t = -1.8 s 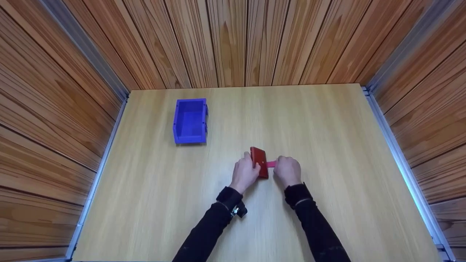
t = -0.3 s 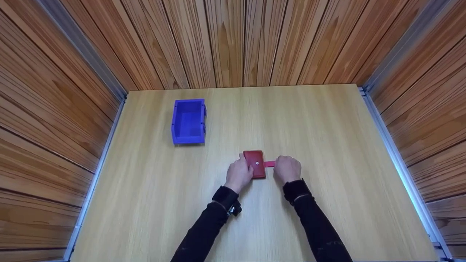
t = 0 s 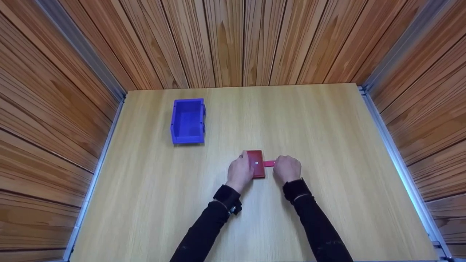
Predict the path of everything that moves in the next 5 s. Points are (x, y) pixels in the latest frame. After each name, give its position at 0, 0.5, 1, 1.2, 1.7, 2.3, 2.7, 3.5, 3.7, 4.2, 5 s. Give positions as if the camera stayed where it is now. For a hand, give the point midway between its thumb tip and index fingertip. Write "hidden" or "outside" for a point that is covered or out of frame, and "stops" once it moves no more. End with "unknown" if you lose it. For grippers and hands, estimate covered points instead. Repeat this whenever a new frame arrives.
red leather card wallet: (254, 164) (254, 164) (254, 163) (253, 164) (253, 162) (252, 163) (250, 164) (245, 164) stops
left hand: (251, 160) (254, 159) (263, 164) (263, 164) (260, 162) (253, 161) (247, 156) (233, 155) (231, 157) (235, 162) (237, 164)
right hand: (283, 166) (281, 164) (278, 167) (279, 167) (279, 166) (279, 167) (279, 167) (279, 168) (279, 167) (279, 167) (259, 164)

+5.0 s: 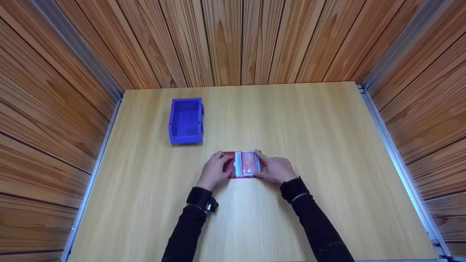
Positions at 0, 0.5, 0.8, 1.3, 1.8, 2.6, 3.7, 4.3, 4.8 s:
red VIP card: (248, 163) (248, 163) (248, 163) (248, 163) (247, 163) (241, 162) (233, 160) (227, 151) (209, 138)
left hand: (236, 164) (237, 165) (243, 165) (244, 164) (244, 162) (239, 162) (231, 159) (224, 151) (206, 138)

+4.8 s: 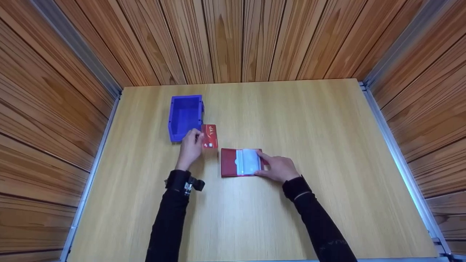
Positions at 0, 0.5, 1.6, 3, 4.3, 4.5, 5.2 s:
red VIP card: (210, 136) (200, 131) (182, 119) (190, 126) stops
left hand: (206, 137) (196, 130) (180, 116) (185, 126) (199, 122) (220, 136) (237, 161)

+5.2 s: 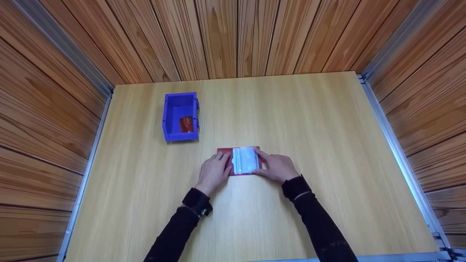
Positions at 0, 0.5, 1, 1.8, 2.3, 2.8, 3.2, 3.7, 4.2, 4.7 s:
right hand: (258, 161) (258, 164) (254, 167) (243, 167) (249, 164) (257, 161) stops

